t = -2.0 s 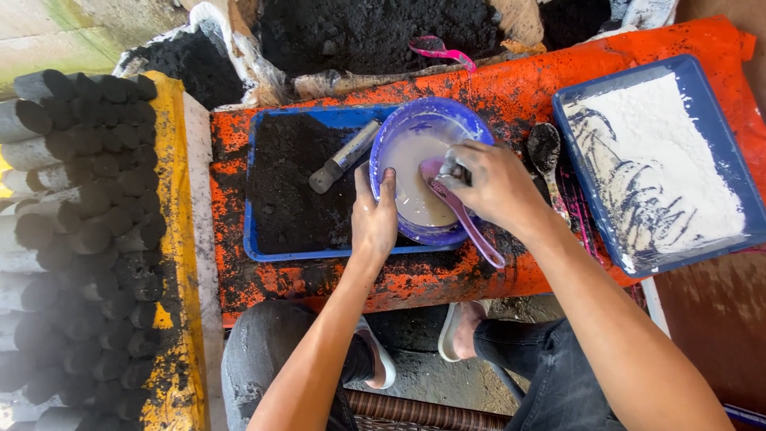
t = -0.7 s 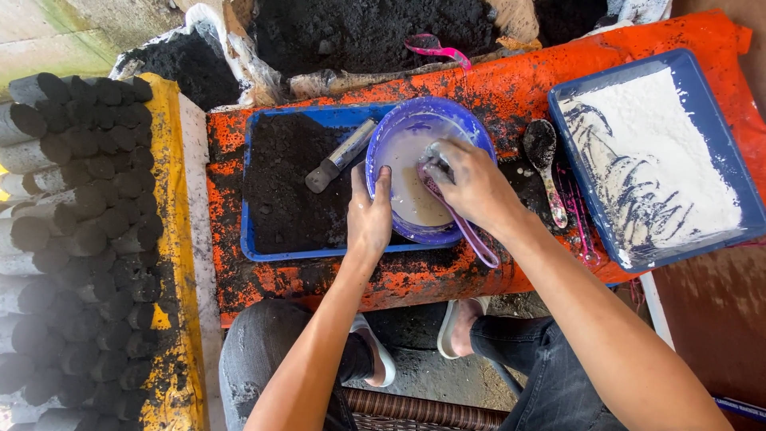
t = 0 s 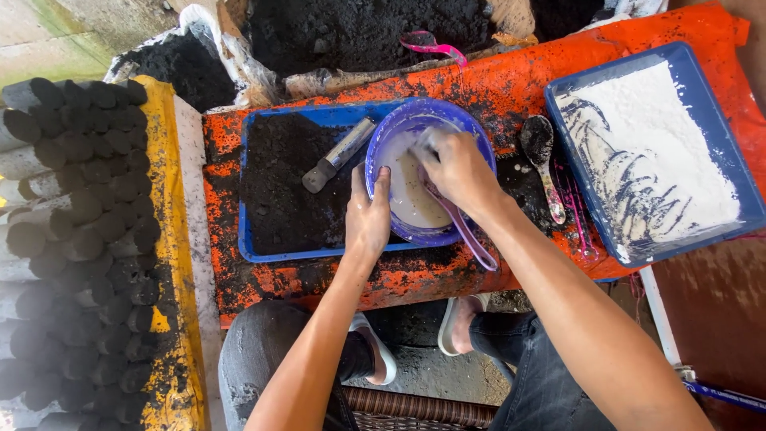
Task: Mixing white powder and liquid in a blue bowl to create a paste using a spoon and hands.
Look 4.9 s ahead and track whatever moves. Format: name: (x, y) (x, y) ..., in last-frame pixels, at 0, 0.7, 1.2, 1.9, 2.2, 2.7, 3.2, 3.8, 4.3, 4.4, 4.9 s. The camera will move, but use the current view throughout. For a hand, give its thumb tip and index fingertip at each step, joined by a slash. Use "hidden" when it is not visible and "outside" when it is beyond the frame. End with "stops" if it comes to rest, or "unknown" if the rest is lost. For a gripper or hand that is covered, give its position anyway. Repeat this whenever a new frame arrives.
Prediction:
left hand: (385, 169)/(373, 164) (383, 171)/(373, 167) (387, 170)/(376, 165) (387, 169)/(375, 165) (387, 169)/(375, 165) (387, 169)/(374, 165) (387, 169)/(376, 165) (373, 166)/(352, 168) stops
right hand: (420, 154)/(416, 150) (412, 152)/(415, 154) (421, 163)/(417, 158) (423, 146)/(427, 150) (420, 150)/(423, 148) (439, 155)/(436, 159) (415, 150)/(415, 144) (400, 191)/(403, 150) (417, 184)/(398, 159) (425, 190)/(401, 172) (416, 189)/(390, 175)

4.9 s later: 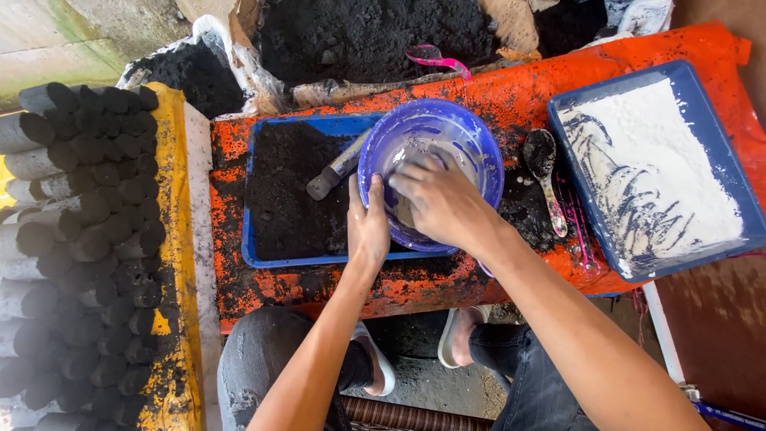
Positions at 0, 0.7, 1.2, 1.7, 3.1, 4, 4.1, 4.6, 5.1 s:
round blue bowl: (431, 175) (414, 165) (418, 163) (403, 163) (433, 171) (413, 161) (407, 158) (409, 159) (434, 174)
lilac plastic rice spoon: (482, 263) (482, 263) (482, 263) (482, 263) (482, 263) (449, 141) (446, 141) (447, 141) (477, 166)
left hand: (375, 180)/(354, 178) (355, 172)/(334, 176) (361, 174)/(339, 176) (351, 172)/(335, 175) (369, 169)/(347, 172) (358, 170)/(342, 166) (348, 172)/(336, 167) (353, 170)/(333, 169) (373, 173)/(355, 176)
right hand: (418, 198)/(392, 184) (428, 215)/(378, 178) (432, 205)/(385, 166) (423, 222)/(392, 193) (413, 211)/(410, 213) (436, 206)/(414, 188) (428, 209)/(415, 192) (424, 205)/(407, 188) (426, 202)/(407, 206)

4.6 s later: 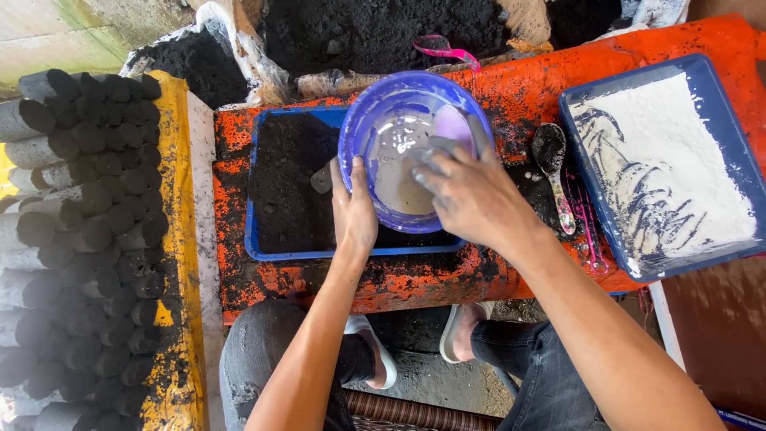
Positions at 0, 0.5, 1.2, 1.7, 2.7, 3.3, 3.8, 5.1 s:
round blue bowl: (416, 152) (442, 168) (441, 161) (413, 148) (436, 158) (431, 154) (422, 151) (424, 156)
lilac plastic rice spoon: (457, 134) (488, 160) (488, 160) (446, 134) (475, 173) stops
left hand: (359, 162)/(339, 161) (380, 166)/(361, 169) (377, 160)/(355, 160) (357, 167)/(341, 159) (374, 170)/(355, 169) (368, 166)/(345, 163) (358, 163)/(335, 160) (366, 169)/(358, 158)
right hand: (432, 200)/(414, 182) (434, 197)/(414, 201) (447, 196)/(420, 199) (439, 201)/(439, 174) (433, 194)/(417, 198) (443, 199)/(427, 193) (402, 214)/(414, 199) (421, 180)/(433, 175)

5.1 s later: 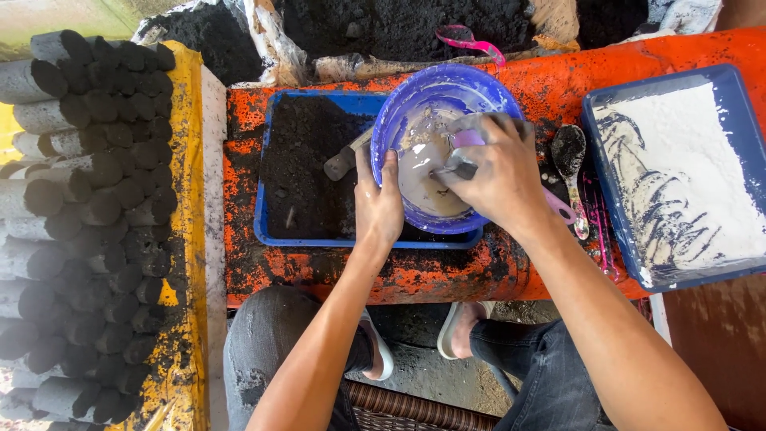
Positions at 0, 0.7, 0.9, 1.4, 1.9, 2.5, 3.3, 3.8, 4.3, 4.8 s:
round blue bowl: (449, 148) (437, 153) (442, 149) (450, 156) (432, 138) (450, 160) (446, 155) (448, 163) (440, 155) (445, 155)
left hand: (388, 158)/(379, 146) (377, 159)/(360, 155) (383, 159)/(369, 153) (391, 152)/(364, 155) (378, 145)/(366, 136) (391, 152)/(366, 156) (396, 146)/(377, 144) (388, 151)/(364, 154) (386, 157)/(373, 151) (389, 158)/(380, 153)
right hand: (443, 173)/(456, 169) (420, 224)/(450, 218) (435, 208)/(448, 194) (417, 203)/(410, 192) (436, 210)/(440, 197) (382, 229)/(409, 211) (405, 217)/(408, 189) (418, 237)/(420, 209) (496, 128)/(442, 112) (452, 174)/(453, 169)

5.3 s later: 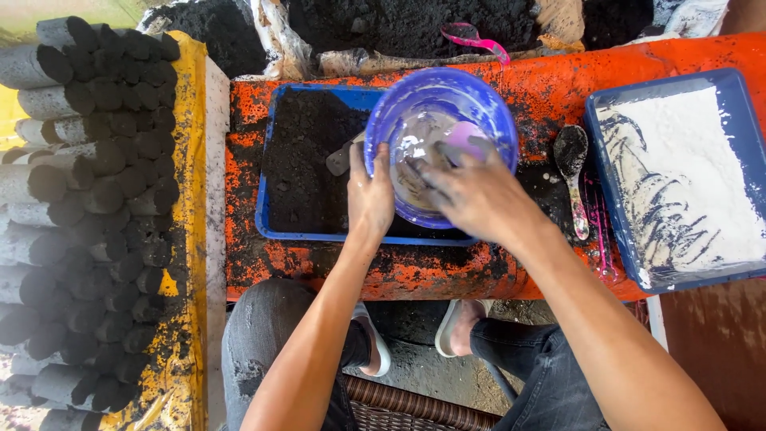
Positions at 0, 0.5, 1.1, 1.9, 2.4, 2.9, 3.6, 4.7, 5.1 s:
left hand: (383, 150)/(371, 148) (396, 147)/(381, 136) (388, 149)/(375, 143) (389, 137)/(360, 134) (385, 138)/(349, 141) (389, 141)/(354, 140) (392, 142)/(357, 143) (399, 138)/(360, 141) (401, 137)/(362, 140)
right hand: (427, 197)/(420, 176) (423, 205)/(423, 135) (434, 204)/(437, 187) (702, 207)/(711, 194) (672, 212)/(689, 187) (622, 159)/(629, 137) (600, 132)/(629, 111) (589, 137)/(598, 124) (588, 144)/(596, 134)

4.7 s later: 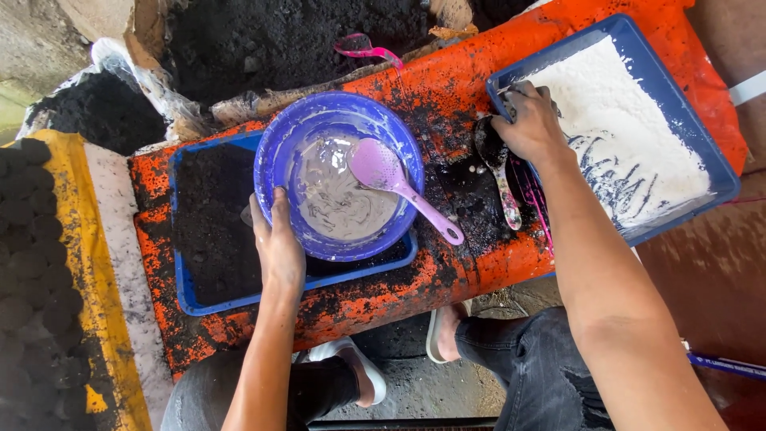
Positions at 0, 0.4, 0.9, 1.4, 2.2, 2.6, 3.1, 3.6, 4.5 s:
round blue bowl: (339, 176) (340, 173) (334, 170) (331, 169) (325, 170) (322, 173) (316, 166) stops
left hand: (279, 190)/(253, 196) (281, 189)/(255, 195) (273, 186)/(245, 193) (267, 188)/(242, 195) (260, 191)/(241, 199) (267, 177)/(245, 188) (257, 167)/(236, 180) (263, 170)/(242, 182) (255, 185)/(244, 187)
right hand: (495, 124)/(504, 108) (497, 131)/(503, 119) (494, 124)/(505, 83) (492, 124)/(509, 76) (492, 127)/(496, 96) (503, 141)/(500, 104) (503, 154)/(504, 117) (530, 176)/(532, 129) (534, 199)/(545, 148)

